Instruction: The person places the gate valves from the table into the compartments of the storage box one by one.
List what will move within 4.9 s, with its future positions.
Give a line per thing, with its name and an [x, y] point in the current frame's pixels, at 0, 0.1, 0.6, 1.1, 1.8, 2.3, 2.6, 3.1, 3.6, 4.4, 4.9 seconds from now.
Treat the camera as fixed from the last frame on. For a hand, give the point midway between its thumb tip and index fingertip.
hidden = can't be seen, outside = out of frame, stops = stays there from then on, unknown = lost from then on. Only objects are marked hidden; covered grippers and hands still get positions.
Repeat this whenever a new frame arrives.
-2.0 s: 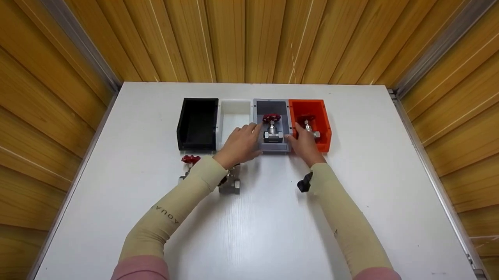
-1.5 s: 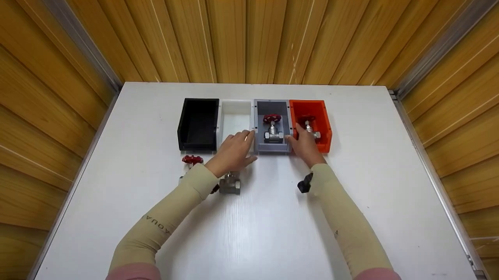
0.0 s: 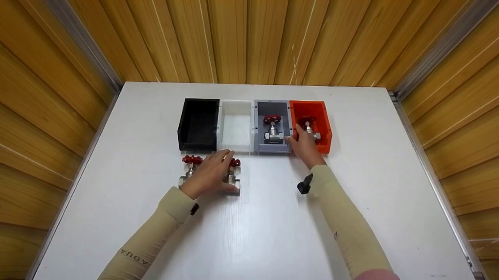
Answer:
left hand: [240, 173] [238, 174] [234, 177] stops
right hand: [295, 132] [295, 132] [295, 133] [295, 132] [295, 125] [286, 122] [280, 122] [270, 125] [262, 128] [258, 131] [257, 131]

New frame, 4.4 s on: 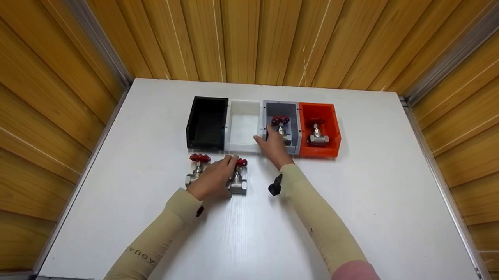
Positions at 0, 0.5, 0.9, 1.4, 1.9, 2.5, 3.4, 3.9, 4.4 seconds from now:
metal gate valve with red handwheel: [238, 177] [238, 177] [238, 177] [238, 177] [239, 167] [241, 158] [243, 144] [243, 135] [244, 131]
left hand: [239, 178] [239, 178] [238, 179] [238, 176] [240, 167] [242, 158] [245, 147] [246, 138] [245, 132]

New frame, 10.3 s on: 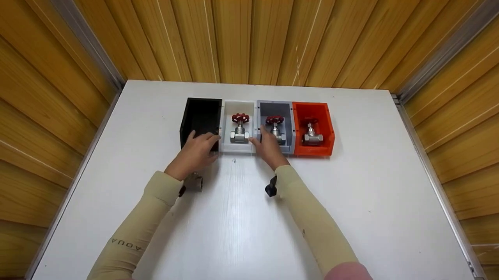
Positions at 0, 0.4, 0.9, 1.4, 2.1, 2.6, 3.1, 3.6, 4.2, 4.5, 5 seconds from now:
left hand: [224, 149] [214, 159] [206, 167] [204, 169] [198, 175] [196, 175] [194, 171] [193, 168] stops
right hand: [260, 133] [260, 133] [260, 132] [255, 128] [239, 132] [230, 134] [226, 133] [222, 132] stops

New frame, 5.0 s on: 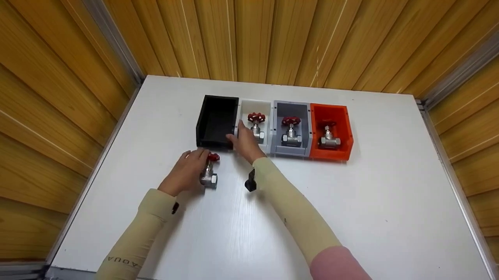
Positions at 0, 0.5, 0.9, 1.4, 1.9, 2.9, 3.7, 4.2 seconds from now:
metal gate valve with red handwheel: [209, 170] [209, 166] [209, 158] [212, 143] [214, 134] [218, 125] stops
left hand: [206, 163] [208, 162] [211, 158] [213, 144] [215, 134] [219, 124] [224, 123] [224, 123]

